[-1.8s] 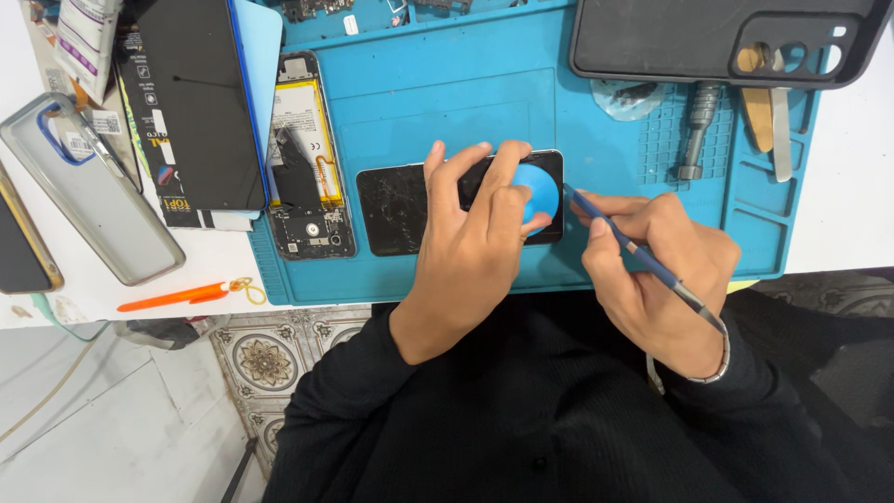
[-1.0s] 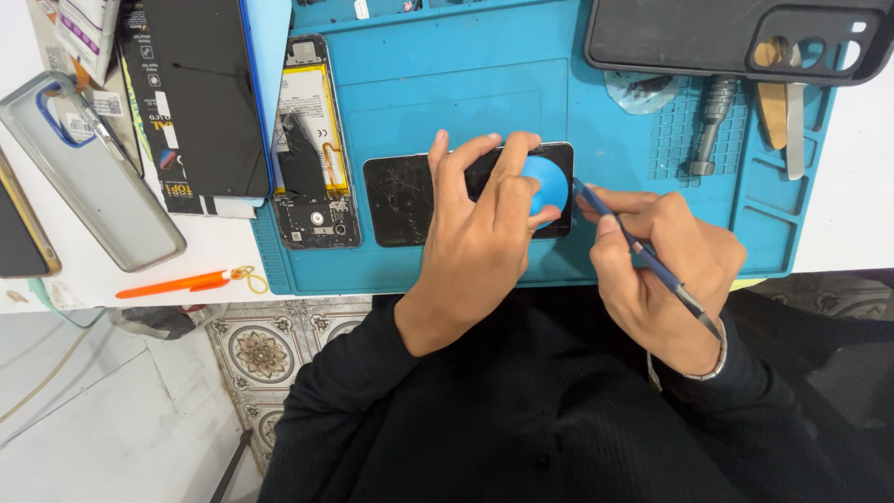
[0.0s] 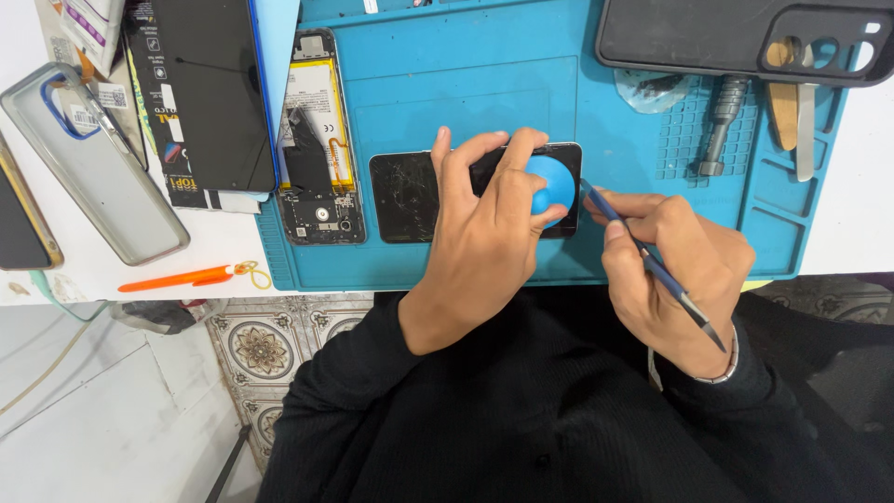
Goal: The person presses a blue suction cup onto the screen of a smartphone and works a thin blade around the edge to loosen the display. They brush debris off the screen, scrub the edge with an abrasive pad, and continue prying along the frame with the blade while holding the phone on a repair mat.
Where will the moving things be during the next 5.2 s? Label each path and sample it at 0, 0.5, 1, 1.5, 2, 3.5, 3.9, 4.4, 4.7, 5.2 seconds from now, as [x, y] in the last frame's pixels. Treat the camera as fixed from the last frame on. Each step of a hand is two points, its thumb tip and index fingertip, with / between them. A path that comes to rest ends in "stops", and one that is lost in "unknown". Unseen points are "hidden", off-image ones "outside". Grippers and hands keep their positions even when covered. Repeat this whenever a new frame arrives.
black smartphone with silver frame: [475, 193] [468, 195] [467, 177] [464, 162] [462, 169] [441, 266] [436, 271] [417, 272] [414, 282] [428, 272]
blue suction cup: [545, 189] [534, 193] [538, 172] [536, 156] [537, 163] [512, 269] [508, 275] [489, 274] [485, 287] [505, 272]
blue-handled blade knife: [654, 265] [694, 236] [689, 258] [668, 279] [650, 275] [603, 146] stops
translucent plastic pry pick: [652, 87] [652, 87] [652, 87] [652, 87] [652, 87] [652, 87] [652, 87] [652, 87] [637, 130] [612, 197]
black phone case: [747, 27] [747, 27] [747, 27] [747, 27] [747, 27] [747, 27] [747, 27] [743, 1] outside [738, 3]
left hand: [558, 205]/[534, 177] [561, 214]/[532, 184] [560, 193]/[530, 178] [561, 175]/[527, 163] [561, 181]/[527, 166] [535, 302]/[507, 254] [523, 291]/[501, 264] [507, 290]/[477, 259] [503, 300]/[475, 270] [522, 280]/[492, 254]
right hand: [618, 218]/[636, 234] [628, 205]/[615, 189] [598, 177]/[596, 172] [592, 167]/[589, 159] [589, 172]/[590, 161] [591, 244]/[642, 286] [580, 255]/[604, 245] [602, 184]/[646, 143] [638, 184]/[648, 186] [592, 266]/[620, 286]

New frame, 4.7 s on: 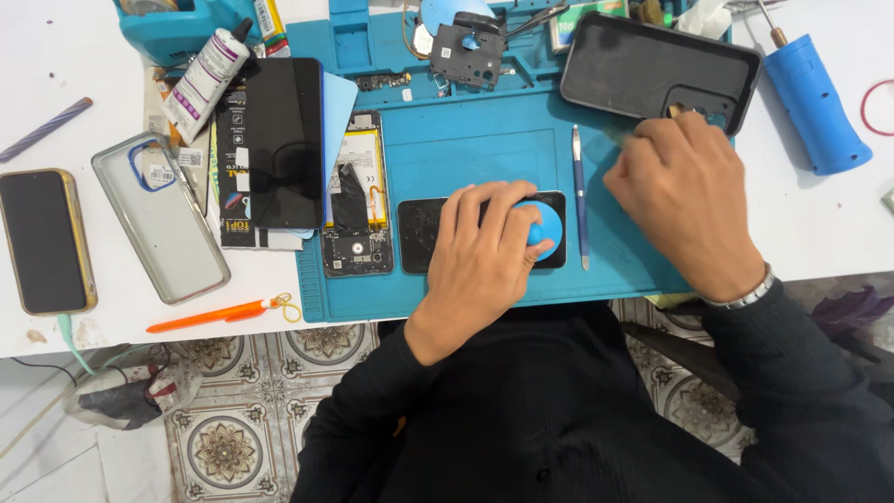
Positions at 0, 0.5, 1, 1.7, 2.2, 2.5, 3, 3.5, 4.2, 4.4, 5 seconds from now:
black smartphone with silver frame: [482, 232] [492, 224] [502, 202] [512, 188] [497, 188] [487, 186] [474, 183] [473, 182] [474, 186] stops
blue suction cup: [536, 229] [549, 218] [551, 201] [553, 193] [549, 181] [541, 177] [528, 172] stops
translucent plastic pry pick: [607, 174] [599, 222] [594, 212] [584, 238] [584, 222] [584, 216] [591, 219] [591, 217] [586, 210] [586, 203] [585, 198]
left hand: [549, 241]/[530, 214] [561, 227]/[541, 202] [569, 206]/[545, 186] [569, 196]/[545, 181] [560, 192]/[542, 173] [552, 187]/[533, 170] [540, 182]/[517, 168] [541, 182]/[517, 167] [539, 185]/[516, 170] [540, 184]/[517, 168] [547, 188]/[522, 165]
right hand: [631, 156]/[639, 151] [609, 210]/[631, 221] [606, 183]/[598, 186] [596, 197]/[599, 218] [586, 189]/[596, 187] [572, 187]/[586, 191] [558, 176]/[568, 182] [558, 175]/[569, 181] [554, 177]/[569, 183] [555, 170]/[567, 176] [560, 168]/[571, 176]

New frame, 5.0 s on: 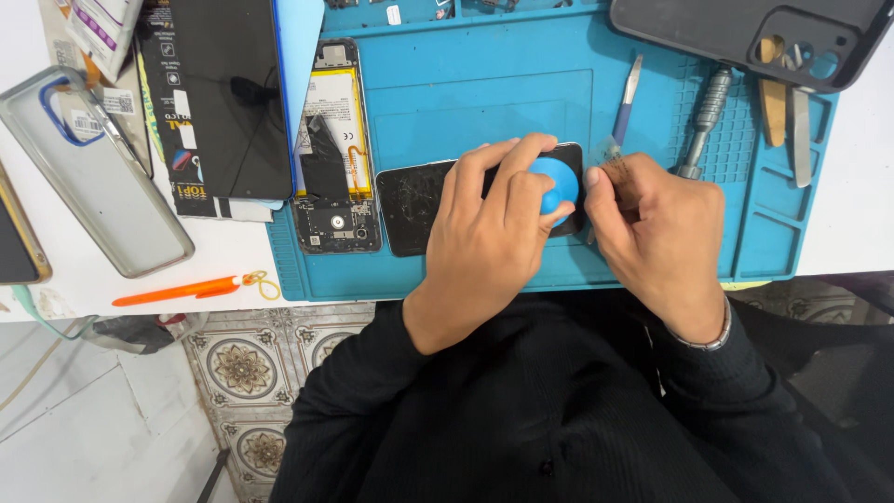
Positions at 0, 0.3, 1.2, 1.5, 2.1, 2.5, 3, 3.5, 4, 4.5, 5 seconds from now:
black smartphone with silver frame: [483, 200] [486, 206] [471, 207] [474, 208] [481, 213] [511, 210] [507, 222] [526, 190] [439, 242] [438, 250] [456, 301]
blue suction cup: [552, 190] [555, 196] [542, 196] [544, 196] [553, 204] [573, 211] [573, 222] [615, 217] [522, 273] [512, 280] [494, 306]
translucent plastic pry pick: [610, 163] [609, 170] [592, 168] [593, 168] [622, 161] [644, 155] [652, 150] [634, 158] [617, 165] stops
left hand: [569, 205]/[540, 179] [573, 210]/[546, 186] [558, 211]/[533, 184] [561, 213]/[534, 187] [566, 216]/[546, 196] [591, 215]/[563, 200] [598, 239]/[565, 213] [409, 386]/[296, 234] [307, 296]/[372, 126] [312, 320]/[378, 138] [339, 374]/[411, 196]
right hand: [588, 172]/[602, 182] [589, 176]/[605, 187] [575, 172]/[596, 187] [575, 172]/[596, 189] [591, 186]/[608, 197] [647, 157]/[652, 191] [636, 192]/[675, 125] [642, 199]/[619, 157] [515, 290]/[516, 236] [503, 311]/[508, 267] [489, 323]/[513, 291]

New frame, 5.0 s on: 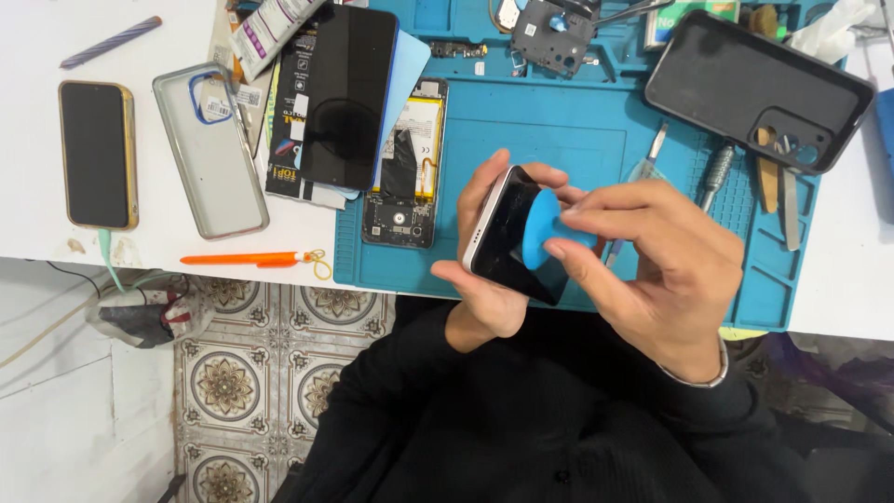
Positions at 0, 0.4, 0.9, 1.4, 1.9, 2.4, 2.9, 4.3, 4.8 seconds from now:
black smartphone with silver frame: [522, 235] [512, 241] [506, 236] [501, 230] [500, 228] [498, 229] [498, 229] [520, 229] [516, 204]
blue suction cup: [556, 231] [510, 239] [514, 235] [515, 233] [507, 219] [505, 217] [508, 217] [523, 205] [541, 176]
left hand: [426, 274]/[499, 158] [415, 270]/[510, 163] [427, 272]/[518, 167] [428, 273]/[512, 157] [435, 240]/[512, 156] [431, 241]/[511, 157] [439, 243]/[512, 159] [458, 196]/[528, 149] [493, 230]/[526, 159]
right hand: [549, 247]/[574, 216] [502, 258]/[531, 231] [508, 252]/[532, 230] [502, 220]/[535, 214] [517, 182]/[526, 205] [519, 175]/[531, 213] [525, 171]/[536, 214] [541, 160]/[550, 209] [518, 139]/[555, 182]

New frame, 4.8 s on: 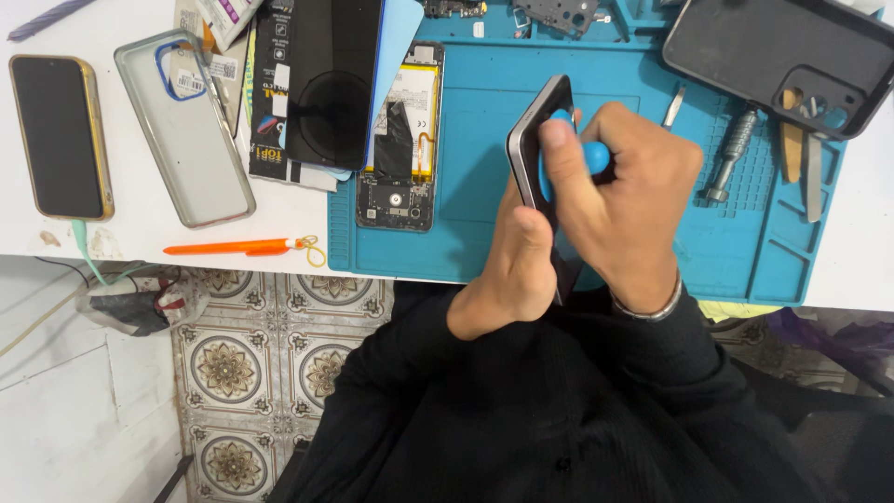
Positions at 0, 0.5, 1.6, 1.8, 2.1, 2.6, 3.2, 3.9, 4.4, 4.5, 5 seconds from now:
black smartphone with silver frame: [548, 189] [548, 203] [528, 201] [530, 203] [529, 204] [528, 200] [536, 199] [543, 198] [539, 200] [536, 203] [535, 206]
blue suction cup: [576, 156] [554, 171] [540, 171] [542, 173] [541, 172] [537, 167] [546, 161] [546, 164] [545, 172] stops
left hand: [526, 219]/[555, 137] [516, 200]/[568, 160] [492, 201]/[551, 162] [493, 202]/[553, 164] [493, 203]/[551, 163] [484, 191]/[558, 180] [493, 187]/[564, 186] [517, 196]/[558, 158] [506, 209]/[557, 154] [504, 208]/[557, 158] [498, 211]/[555, 160]
right hand: [551, 115]/[589, 162] [583, 115]/[589, 172] [568, 110]/[576, 179] [570, 111]/[580, 178] [570, 109]/[578, 178] [541, 124]/[571, 175] [527, 185]/[565, 155] [568, 116]/[582, 165] [571, 120]/[580, 174] stops

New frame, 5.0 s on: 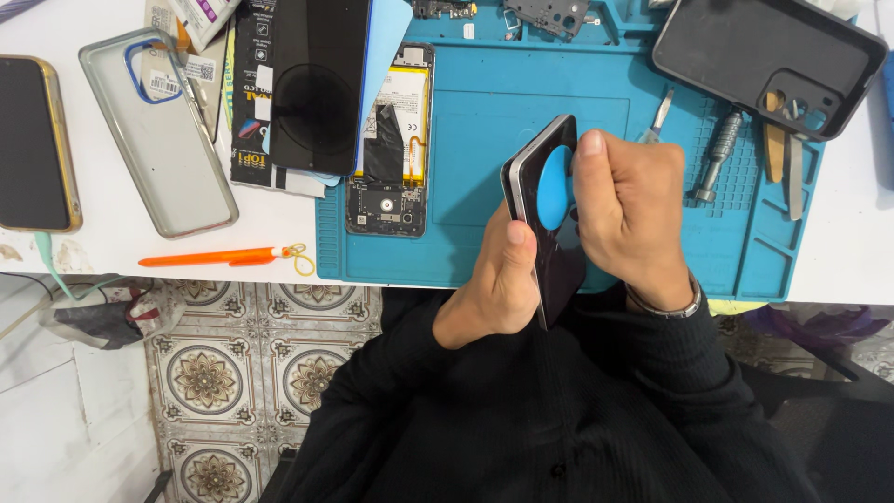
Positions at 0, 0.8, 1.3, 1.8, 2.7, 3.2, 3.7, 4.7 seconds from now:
black smartphone with silver frame: [550, 221] [519, 242] [528, 241] [528, 240] [521, 235] [522, 236] [526, 235] [509, 228]
blue suction cup: [556, 189] [512, 212] [522, 205] [525, 206] [520, 196] [527, 200] stops
translucent plastic pry pick: [650, 138] [650, 138] [657, 193] [610, 229] [568, 202] [580, 202] [567, 240] [556, 241]
left hand: [517, 228]/[567, 173] [446, 229]/[538, 181] [449, 228]/[536, 184] [454, 233]/[535, 184] [465, 226]/[537, 189] [463, 232]/[550, 181] [463, 250]/[542, 184] [497, 251]/[522, 177]
right hand: [587, 134]/[590, 191] [675, 172]/[711, 151] [671, 157]/[704, 169] [621, 197]/[604, 195] [534, 174]/[539, 169] [536, 191]/[543, 174] [569, 239]/[577, 208] [533, 244]/[546, 241]

